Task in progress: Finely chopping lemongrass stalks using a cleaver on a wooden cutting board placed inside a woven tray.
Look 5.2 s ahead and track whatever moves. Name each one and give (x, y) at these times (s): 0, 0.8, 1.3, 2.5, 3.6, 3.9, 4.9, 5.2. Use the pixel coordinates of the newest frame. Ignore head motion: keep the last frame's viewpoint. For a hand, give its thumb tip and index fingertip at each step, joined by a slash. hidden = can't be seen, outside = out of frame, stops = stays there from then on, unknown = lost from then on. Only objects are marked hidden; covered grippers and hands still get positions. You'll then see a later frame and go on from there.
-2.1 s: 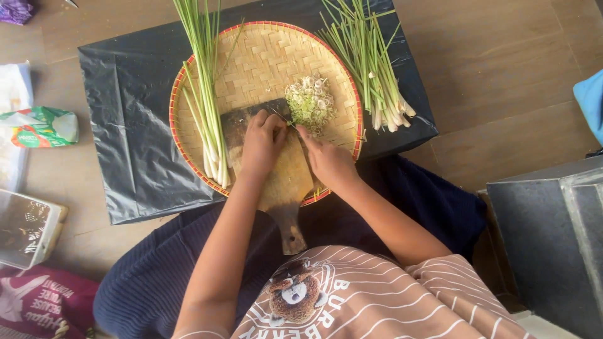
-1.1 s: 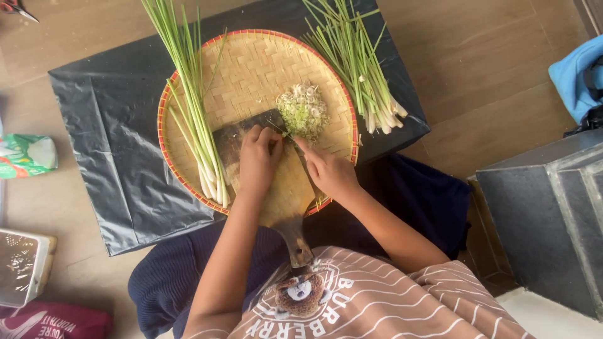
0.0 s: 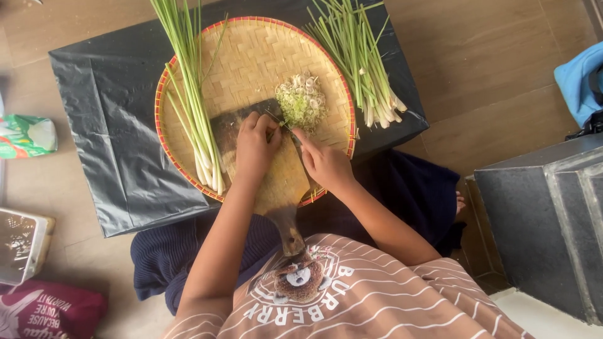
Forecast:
small knife with teal and black handle: (286, 126) (282, 121) (292, 129) (302, 119) (347, 48) (351, 40) (293, 132) (293, 130)
short lemongrass piece: (277, 126) (277, 127) (278, 124) (270, 120) (274, 113) (279, 118) (279, 127) (279, 126)
left hand: (275, 129)/(271, 130) (277, 131)/(273, 131) (276, 127)/(270, 131) (263, 122)/(267, 125) (270, 122)/(272, 112) (273, 126)/(276, 110) (273, 133)/(273, 133) (277, 130)/(273, 131)
right hand: (306, 150)/(295, 130) (303, 142)/(289, 124) (312, 152)/(299, 134) (309, 138)/(310, 125) (337, 69)/(343, 79) (352, 59)/(365, 34) (302, 147)/(305, 136) (302, 147)/(304, 135)

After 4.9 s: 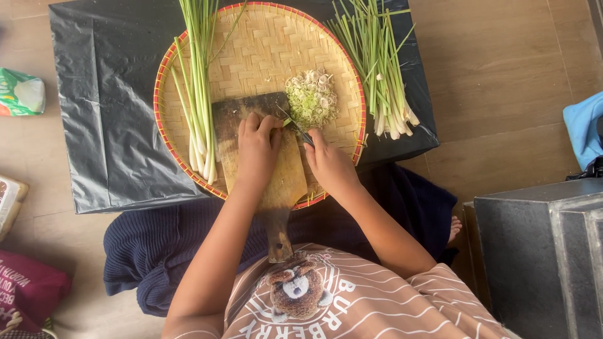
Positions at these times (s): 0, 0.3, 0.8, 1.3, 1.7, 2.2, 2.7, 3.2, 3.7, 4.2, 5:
right hand: (307, 148)/(310, 136) (306, 147)/(310, 136) (301, 140)/(308, 141) (309, 154)/(317, 148) (304, 144)/(312, 136) (302, 143)/(309, 140) (310, 154)/(316, 149) (303, 146)/(311, 140) (305, 152)/(313, 143) (314, 156)/(314, 141) (309, 148)/(318, 135)

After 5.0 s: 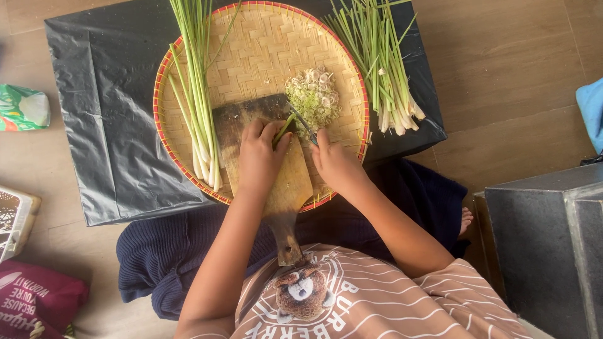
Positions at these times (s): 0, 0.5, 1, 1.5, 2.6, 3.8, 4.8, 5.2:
small knife with teal and black handle: (307, 128) (303, 132) (296, 123) (303, 132) (295, 127) (298, 130) (297, 128) (304, 134)

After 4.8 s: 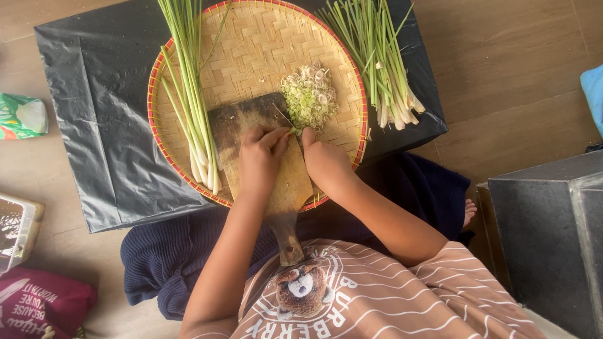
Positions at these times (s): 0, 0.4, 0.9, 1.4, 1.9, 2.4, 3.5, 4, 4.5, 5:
left hand: (287, 132)/(286, 127) (278, 126)/(278, 123) (280, 129)/(280, 125) (278, 127)/(279, 124) (284, 133)/(283, 126) (281, 132)/(278, 130) (278, 130)/(277, 132) stops
right hand: (316, 153)/(314, 131) (308, 153)/(317, 137) (307, 155)/(315, 141) (311, 153)/(313, 141) (311, 151)/(313, 134) (305, 151)/(312, 146) (302, 147)/(309, 140) (308, 151)/(314, 143) (317, 159)/(318, 147) (306, 152)/(313, 146)

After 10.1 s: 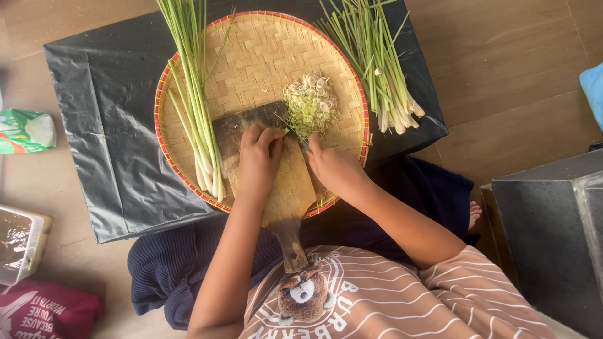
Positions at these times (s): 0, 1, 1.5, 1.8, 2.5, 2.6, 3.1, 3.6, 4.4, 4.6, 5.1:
small knife with teal and black handle: (298, 137) (293, 133) (298, 135) (297, 138) (302, 142) (303, 142) (309, 128) (297, 135) (299, 136) (303, 140) (304, 142)
right hand: (307, 157)/(314, 151) (309, 153)/(313, 150) (305, 152)/(312, 147) (306, 161)/(313, 153) (319, 165)/(322, 161) (317, 164)/(322, 160) (314, 146)/(320, 136) (311, 156)/(312, 146) (313, 159)/(318, 157) stops

